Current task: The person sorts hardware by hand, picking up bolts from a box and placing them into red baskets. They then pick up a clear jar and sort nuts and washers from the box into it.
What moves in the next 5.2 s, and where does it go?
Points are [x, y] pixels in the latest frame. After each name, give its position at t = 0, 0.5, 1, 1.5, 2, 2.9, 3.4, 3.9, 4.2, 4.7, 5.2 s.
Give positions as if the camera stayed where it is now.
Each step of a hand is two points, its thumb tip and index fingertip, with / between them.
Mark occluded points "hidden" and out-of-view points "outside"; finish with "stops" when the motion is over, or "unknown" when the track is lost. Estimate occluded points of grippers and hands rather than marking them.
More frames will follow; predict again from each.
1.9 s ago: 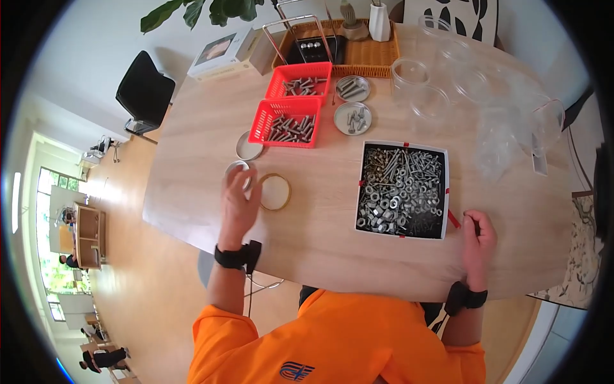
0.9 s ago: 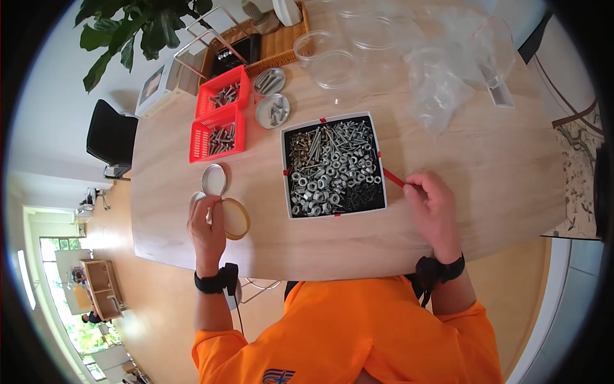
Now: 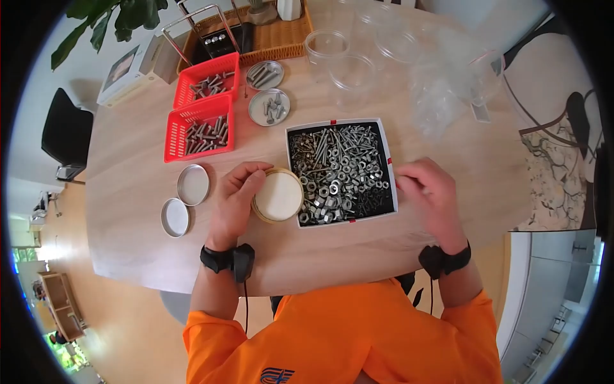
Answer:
gold-rimmed jar lid: [278, 195] [280, 200] [285, 198] [290, 199] [288, 200] [290, 199] [293, 204] [293, 204] [292, 205] [286, 202] [276, 200]
long silver bolt: hidden hidden hidden hidden hidden hidden hidden hidden hidden [304, 173] [313, 162]
left hand: [260, 171]/[271, 167] [259, 179]/[270, 171] [262, 182]/[274, 173] [265, 184]/[277, 175] [263, 182]/[275, 174] [265, 181]/[277, 175] [267, 184]/[278, 176] [267, 185]/[277, 177] [266, 186]/[277, 177] [259, 183]/[270, 175] [252, 180]/[260, 172]
right hand: [403, 179]/[400, 170] [334, 151]/[336, 146] [332, 146]/[329, 140] [325, 155]/[327, 152] [336, 149]/[337, 144] [314, 156]/[316, 151] [334, 151]/[342, 152] [329, 147]/[336, 148] [326, 149]/[334, 149] [321, 168]/[323, 165] [331, 164]/[337, 161]

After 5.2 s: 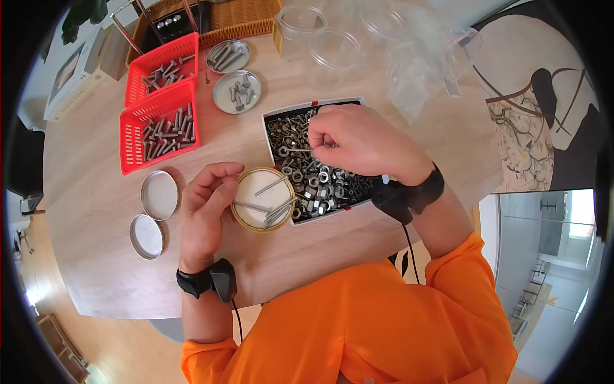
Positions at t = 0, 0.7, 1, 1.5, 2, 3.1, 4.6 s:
gold-rimmed jar lid: [263, 199] [246, 181] [259, 188] [272, 190] [274, 192] [274, 192] [227, 149]
left hand: [231, 180]/[239, 168] [209, 170]/[217, 158] [222, 173]/[231, 162] [235, 176]/[244, 166] [238, 177]/[247, 168] [239, 177]/[248, 168] [217, 180]/[202, 156]
right hand: [321, 151]/[326, 146] [340, 124]/[340, 119] [322, 127]/[327, 122] [319, 122]/[325, 120] [326, 126]/[330, 127] [318, 128]/[319, 125] [412, 157]/[407, 147]

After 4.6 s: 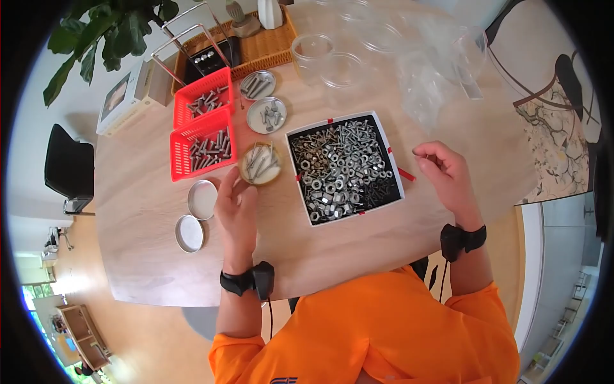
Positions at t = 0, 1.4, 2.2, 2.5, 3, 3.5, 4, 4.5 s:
gold-rimmed jar lid: [260, 163] [269, 153] [262, 155] stops
clear plastic jar: [342, 77] [342, 77] [342, 74] [316, 70] [247, 245] [273, 227] [276, 220] [277, 217]
left hand: [250, 187]/[238, 168] [268, 152]/[265, 139] [342, 93]/[331, 81] [323, 104]/[305, 95] [261, 264]/[224, 228] [289, 266]/[266, 191] [283, 256]/[273, 189] [289, 255]/[273, 188]
right hand: [421, 162]/[416, 153] [406, 143]/[400, 141] [405, 142]/[400, 140] [403, 140]/[398, 139] [404, 140]/[400, 141] [365, 182]/[360, 177] [335, 189]/[336, 181] [310, 182]/[309, 176]

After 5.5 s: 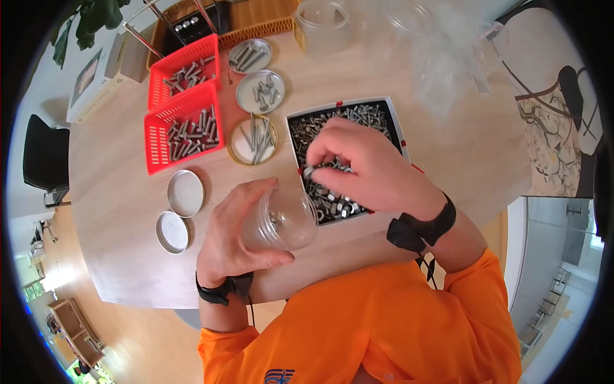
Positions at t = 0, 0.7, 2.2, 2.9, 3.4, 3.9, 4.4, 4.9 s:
clear plastic jar: [279, 218] [283, 220] hidden [288, 224] stops
right hand: [317, 178]/[315, 166] [327, 180]/[325, 172] [344, 186]/[348, 181] [339, 193]/[342, 187] [346, 175]/[344, 168] [338, 192]/[335, 184] [339, 182]/[344, 176] [352, 194]/[346, 191]

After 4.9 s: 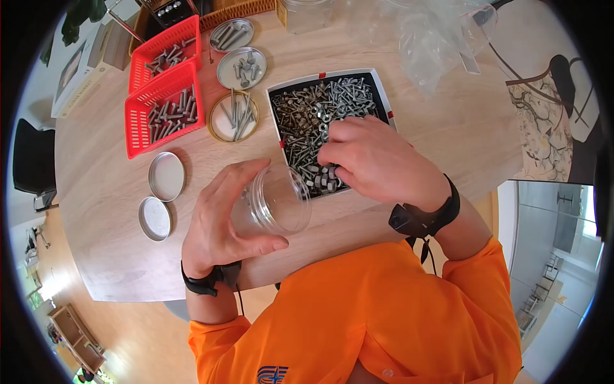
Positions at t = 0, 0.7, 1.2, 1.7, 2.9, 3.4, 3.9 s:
left hand: [289, 250]/[264, 164] [289, 249]/[265, 164] [289, 249]/[264, 164] [289, 248]/[266, 164] [291, 238]/[261, 157] stops
right hand: [338, 166]/[331, 164] [321, 169]/[323, 163] [317, 176]/[305, 169] [316, 181]/[312, 170] [338, 139]/[334, 129] [323, 152]/[322, 146] [338, 144]/[339, 136]

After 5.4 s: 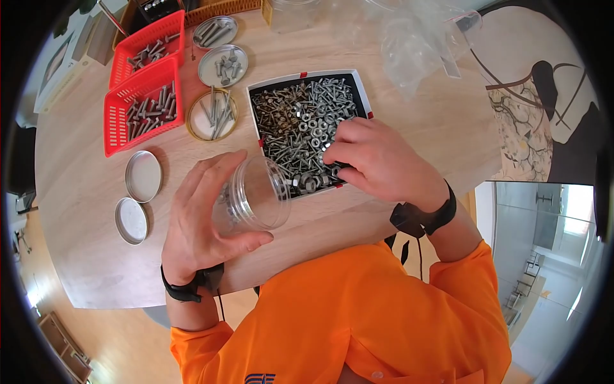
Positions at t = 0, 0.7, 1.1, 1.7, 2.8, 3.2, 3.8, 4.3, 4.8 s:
large silver hex nut: [296, 180] [296, 180] [296, 180] [296, 180] [296, 183] [285, 189] hidden hidden hidden
right hand: [343, 168]/[342, 164] [326, 177]/[325, 174] [332, 176]/[337, 172] [322, 179]/[316, 177] [307, 182]/[309, 171] [302, 193]/[301, 178] [303, 176]/[310, 169] [304, 180]/[301, 175] [323, 177]/[322, 176]

